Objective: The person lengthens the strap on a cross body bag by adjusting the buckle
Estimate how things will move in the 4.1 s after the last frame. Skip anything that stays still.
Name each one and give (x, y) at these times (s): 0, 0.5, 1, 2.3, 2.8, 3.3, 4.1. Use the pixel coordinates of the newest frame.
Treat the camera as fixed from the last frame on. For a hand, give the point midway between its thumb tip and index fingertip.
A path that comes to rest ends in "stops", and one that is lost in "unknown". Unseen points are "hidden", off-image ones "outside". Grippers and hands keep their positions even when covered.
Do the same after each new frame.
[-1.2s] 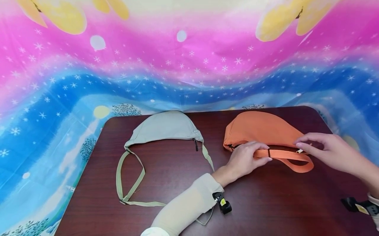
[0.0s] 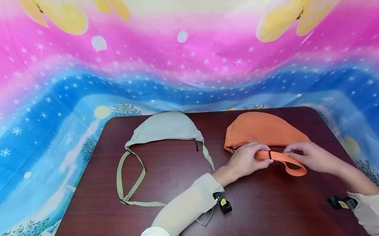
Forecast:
left hand: (274, 157) (272, 155) (268, 154) (256, 153) (257, 153) (260, 152) (261, 151)
right hand: (288, 157) (305, 157) (318, 158) (333, 161) (322, 162) (296, 152) (264, 152)

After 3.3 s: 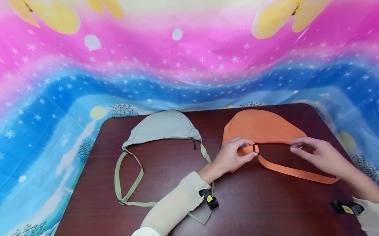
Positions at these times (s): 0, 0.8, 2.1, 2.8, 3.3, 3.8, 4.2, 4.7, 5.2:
left hand: (258, 150) (258, 149) (253, 147) (248, 148) (250, 147) (245, 149) (244, 149) (245, 146) (246, 146)
right hand: (293, 149) (261, 149) (262, 147) (257, 145) (255, 146) (253, 146) (254, 145) (253, 146) (249, 149)

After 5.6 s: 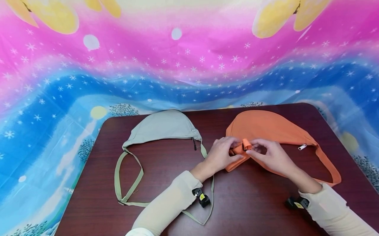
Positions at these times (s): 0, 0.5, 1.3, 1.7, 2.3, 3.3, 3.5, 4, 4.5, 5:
left hand: (245, 150) (243, 150) (246, 148) (246, 149) (241, 149) (238, 154) (236, 148) (227, 139) (229, 143) (230, 142)
right hand: (249, 149) (251, 149) (250, 150) (249, 149) (263, 157) (277, 167) (278, 172) (269, 171) (253, 161) (255, 176)

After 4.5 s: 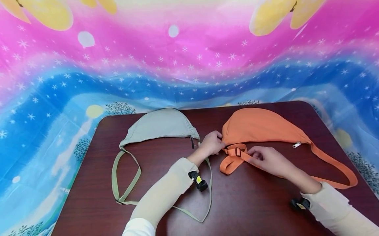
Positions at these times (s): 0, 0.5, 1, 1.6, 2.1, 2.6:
left hand: (226, 141) (227, 140) (224, 136) (220, 132) (222, 133) unknown
right hand: (250, 159) (252, 173) (258, 206) (269, 222) (253, 204) unknown

